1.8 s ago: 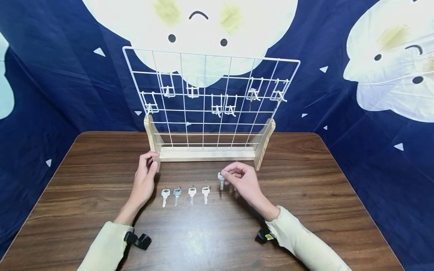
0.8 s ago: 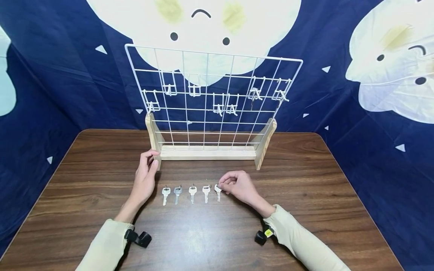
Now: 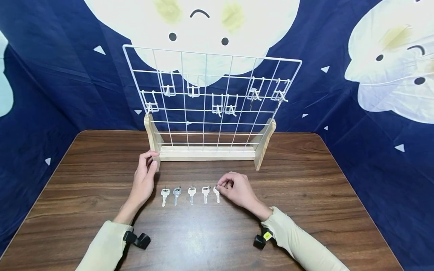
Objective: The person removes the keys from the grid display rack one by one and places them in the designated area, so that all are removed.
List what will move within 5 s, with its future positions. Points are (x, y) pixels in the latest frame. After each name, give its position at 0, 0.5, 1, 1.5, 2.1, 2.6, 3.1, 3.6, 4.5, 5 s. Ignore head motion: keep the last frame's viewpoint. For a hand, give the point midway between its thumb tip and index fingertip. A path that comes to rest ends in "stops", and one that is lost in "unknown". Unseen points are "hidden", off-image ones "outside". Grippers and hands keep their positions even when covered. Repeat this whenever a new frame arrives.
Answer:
right hand: (212, 188) (213, 189) (212, 188) (213, 181) (217, 173) (223, 161) (231, 142) (244, 120) (246, 100) (248, 99)

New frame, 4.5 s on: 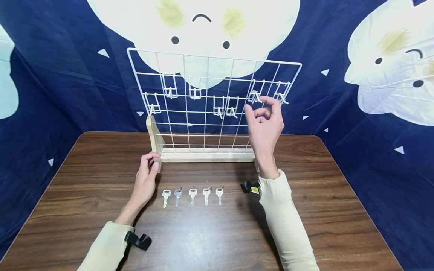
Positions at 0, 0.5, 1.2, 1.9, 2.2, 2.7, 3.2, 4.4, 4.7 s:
silver key with small ring: (253, 101) (254, 101) (254, 109) (257, 115) (255, 118) (247, 129) (246, 140) (236, 171) (233, 178)
right hand: (247, 102) (248, 101) (250, 103) (255, 110) (253, 113) (243, 123) (243, 132) (232, 165) (229, 173)

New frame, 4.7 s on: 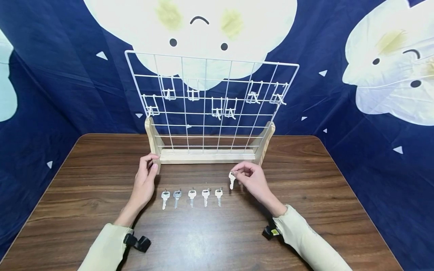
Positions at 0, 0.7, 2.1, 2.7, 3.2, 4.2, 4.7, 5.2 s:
silver key with small ring: (232, 179) (229, 189) (230, 195) stops
right hand: (228, 174) (226, 185) (225, 189) (226, 186) (227, 180) (244, 151) (264, 128) (270, 114)

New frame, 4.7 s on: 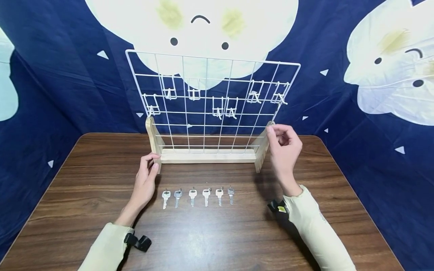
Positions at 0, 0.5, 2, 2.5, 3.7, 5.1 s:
silver key with small ring: (276, 105) (276, 105) (277, 113) (277, 117) (265, 141) (243, 182)
right hand: (264, 127) (271, 113) (275, 108) (275, 110) (262, 134) (241, 177)

